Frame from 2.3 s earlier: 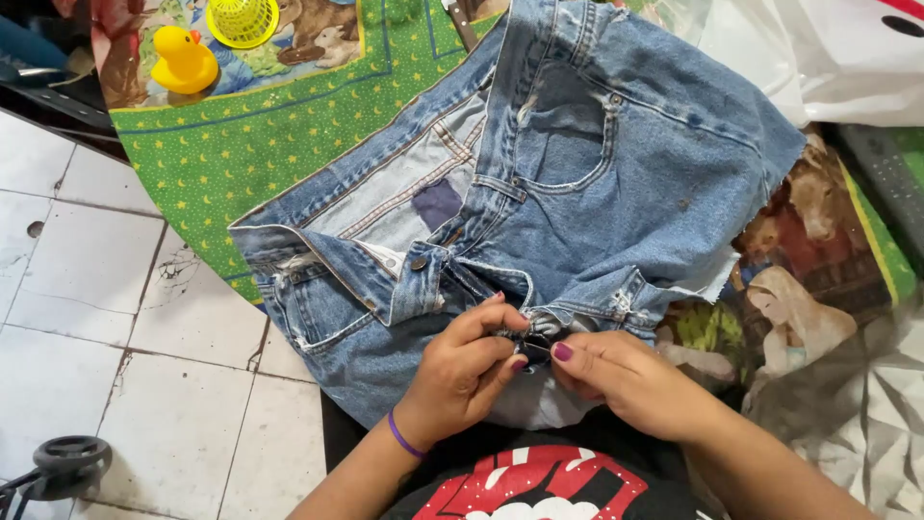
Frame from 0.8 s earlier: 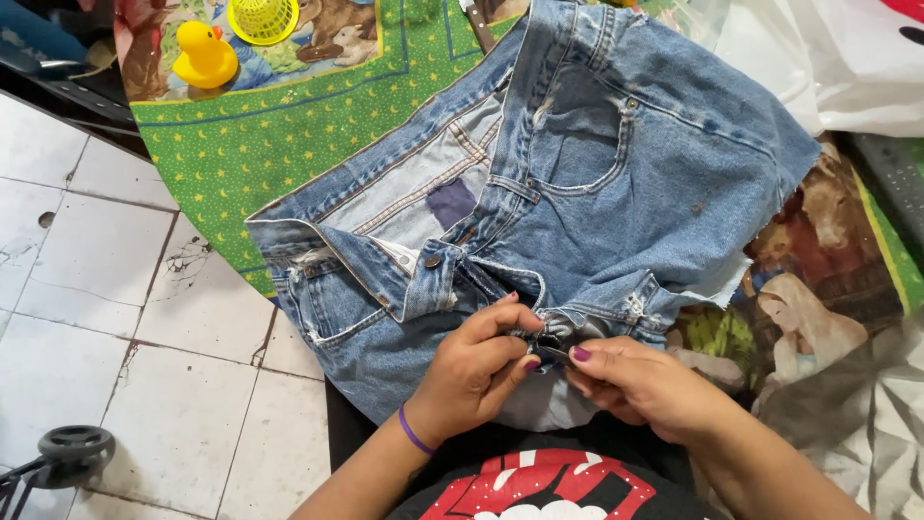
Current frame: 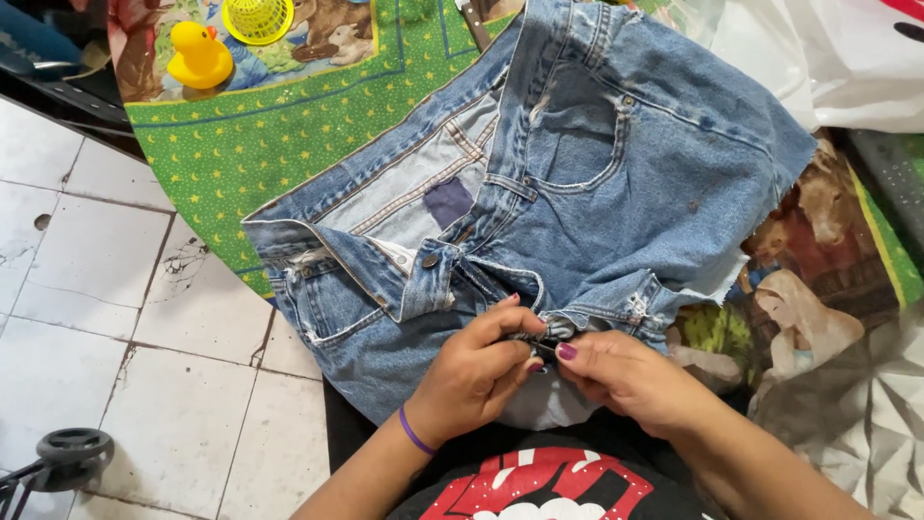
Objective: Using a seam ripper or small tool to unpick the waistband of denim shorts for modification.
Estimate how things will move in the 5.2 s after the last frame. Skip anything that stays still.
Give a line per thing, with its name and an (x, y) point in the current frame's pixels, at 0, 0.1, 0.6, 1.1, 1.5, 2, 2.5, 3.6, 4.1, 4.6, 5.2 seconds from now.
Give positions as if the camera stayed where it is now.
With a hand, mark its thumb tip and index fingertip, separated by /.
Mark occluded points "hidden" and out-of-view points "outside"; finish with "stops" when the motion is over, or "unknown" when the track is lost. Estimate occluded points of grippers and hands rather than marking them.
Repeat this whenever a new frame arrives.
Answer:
small thread snips: (552, 347) (551, 348) (557, 352) (556, 353) (554, 353) (559, 363) (558, 368) (557, 365) (554, 361) (567, 377) (573, 378)
left hand: (534, 362)/(529, 366) (534, 362)/(527, 368) (536, 363)/(527, 369) (534, 362)/(530, 368) (538, 362)/(531, 368) (540, 364)/(531, 370) (538, 361)/(545, 352) (516, 358)/(534, 360) (527, 366)/(531, 368) (538, 384)/(529, 386) (554, 387)/(534, 396)
right hand: (559, 348)/(588, 378) (561, 351)/(590, 380) (567, 352)/(591, 389) (565, 355)/(593, 388) (562, 355)/(595, 392) (566, 361)/(602, 395) (562, 378)/(595, 391) (565, 365)/(604, 395) (564, 368)/(600, 387) (577, 390)/(617, 405) (584, 391)/(622, 406)

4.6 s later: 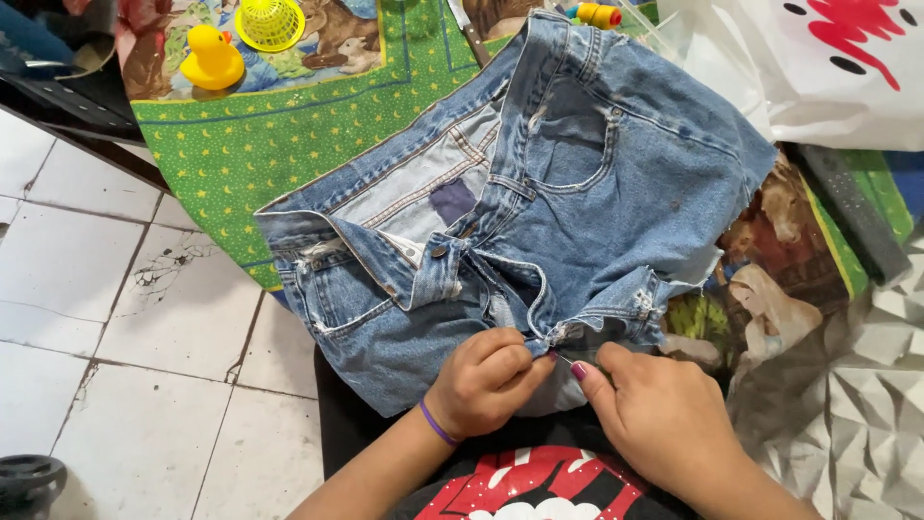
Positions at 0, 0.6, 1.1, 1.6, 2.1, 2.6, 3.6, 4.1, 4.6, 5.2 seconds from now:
small thread snips: (570, 363) (575, 364) (571, 355) (574, 357) (580, 382) (557, 391) (554, 387) (565, 381) (556, 385) (569, 345)
left hand: (547, 364)/(539, 366) (563, 366)/(545, 375) (561, 362)/(552, 367) (553, 355)/(546, 359) (554, 344)/(552, 339) (532, 319)/(537, 327) (530, 311)/(532, 315) (532, 320)/(532, 322) (525, 311)/(524, 320) (532, 325)/(530, 329)
right hand: (581, 373)/(617, 387) (586, 374)/(621, 388) (576, 365)/(612, 379) (578, 365)/(612, 379) (559, 365)/(565, 342) (550, 355)/(544, 370) (551, 357)/(551, 359) (554, 358)/(542, 346) (553, 355)/(535, 348) (579, 345)/(613, 385)

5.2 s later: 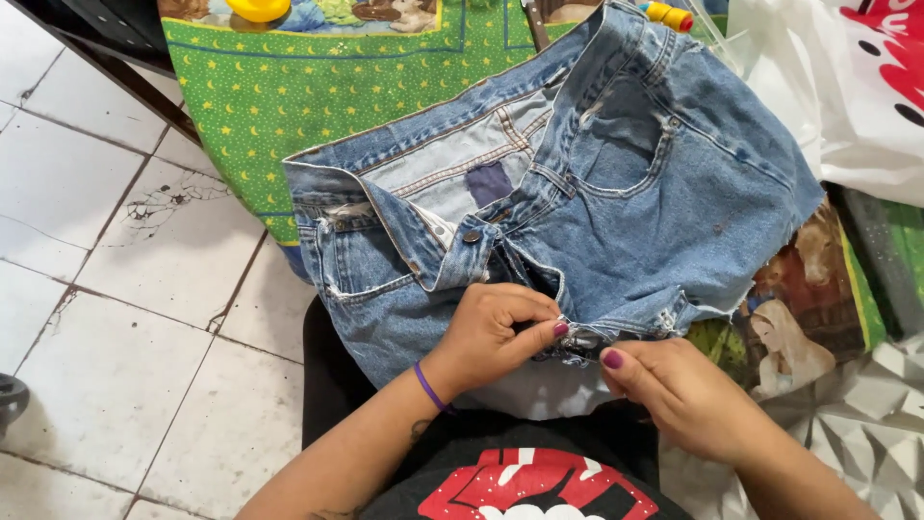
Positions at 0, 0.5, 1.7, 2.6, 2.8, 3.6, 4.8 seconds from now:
small thread snips: (595, 351) (583, 350) (576, 367) (579, 363) (576, 363) stops
right hand: (608, 353)/(633, 398) (594, 343)/(624, 393) (586, 367)/(622, 395) (591, 358)/(625, 404) (587, 358)/(622, 405) (585, 374)/(615, 401) (581, 365)/(615, 407)

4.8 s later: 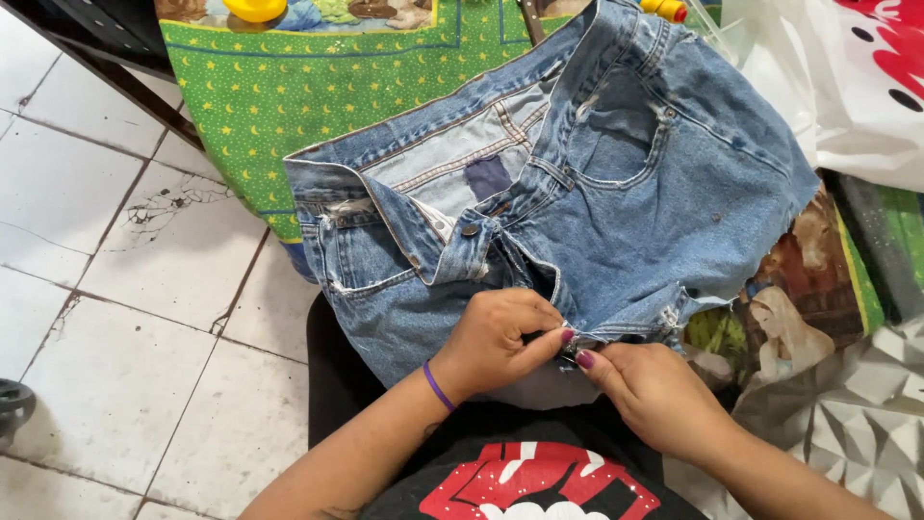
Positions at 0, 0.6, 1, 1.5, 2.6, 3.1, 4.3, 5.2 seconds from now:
right hand: (582, 355)/(617, 396) (581, 373)/(608, 380) (594, 367)/(621, 388) (583, 368)/(619, 388) (584, 369)/(623, 391) (588, 370)/(620, 390) (579, 374)/(603, 391) (581, 365)/(611, 401)

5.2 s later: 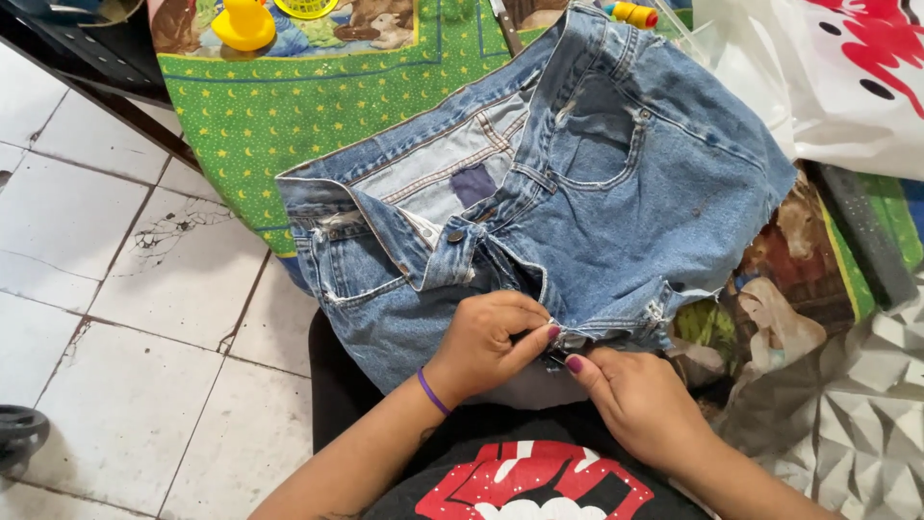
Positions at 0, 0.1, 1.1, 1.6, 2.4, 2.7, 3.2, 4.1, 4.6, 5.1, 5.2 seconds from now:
small thread snips: (563, 361) (562, 361) (558, 359) (561, 367) (559, 359) (558, 356) (564, 368) (558, 365) (568, 378) (616, 357) (626, 347)
left hand: (553, 328)/(550, 333) (554, 328)/(550, 333) (556, 330)/(550, 334) (554, 327)/(547, 336) (554, 327)/(550, 333) (553, 327)/(548, 334) (553, 324)/(549, 331) (549, 322)/(549, 326) (546, 301)/(543, 308) (568, 263)/(561, 272) (570, 264)/(558, 269)
right hand: (572, 361)/(603, 396) (569, 361)/(597, 394) (564, 358)/(600, 393) (560, 374)/(591, 385) (569, 364)/(597, 385) (565, 361)/(598, 383) (575, 374)/(605, 392) (567, 373)/(597, 381) (584, 366)/(561, 340) (597, 333)/(594, 330) (595, 332)/(597, 332)

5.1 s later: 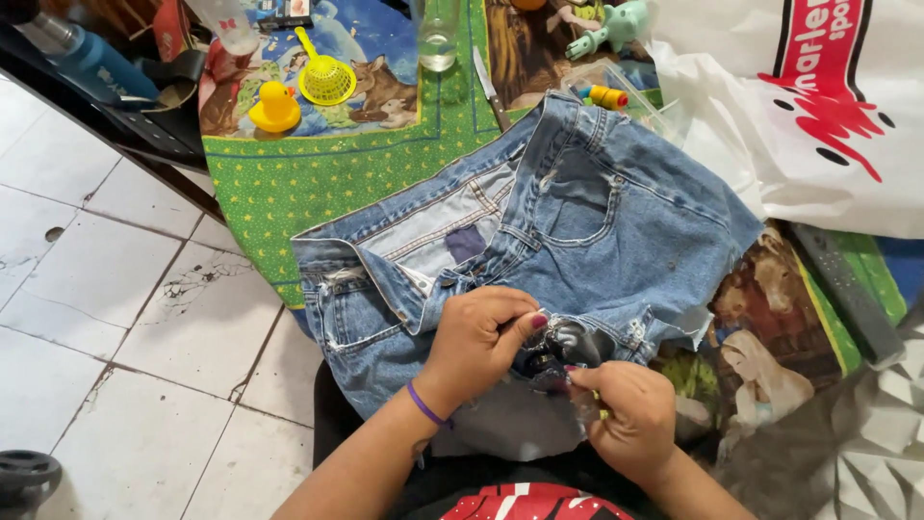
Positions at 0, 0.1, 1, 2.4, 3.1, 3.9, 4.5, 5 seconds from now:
small thread snips: (592, 404) (604, 395) (615, 367) (576, 395) (575, 393) (557, 371) stops
left hand: (542, 315)/(538, 324) (544, 317)/(537, 321) (541, 333)/(544, 323) (523, 347)/(556, 344) (524, 363)/(546, 328) (532, 368)/(545, 331) stops
right hand: (574, 382)/(572, 379) (574, 381)/(577, 380) (575, 364)/(577, 356) (564, 383)/(555, 368) (560, 400)/(548, 369) (570, 369)/(557, 408) stops

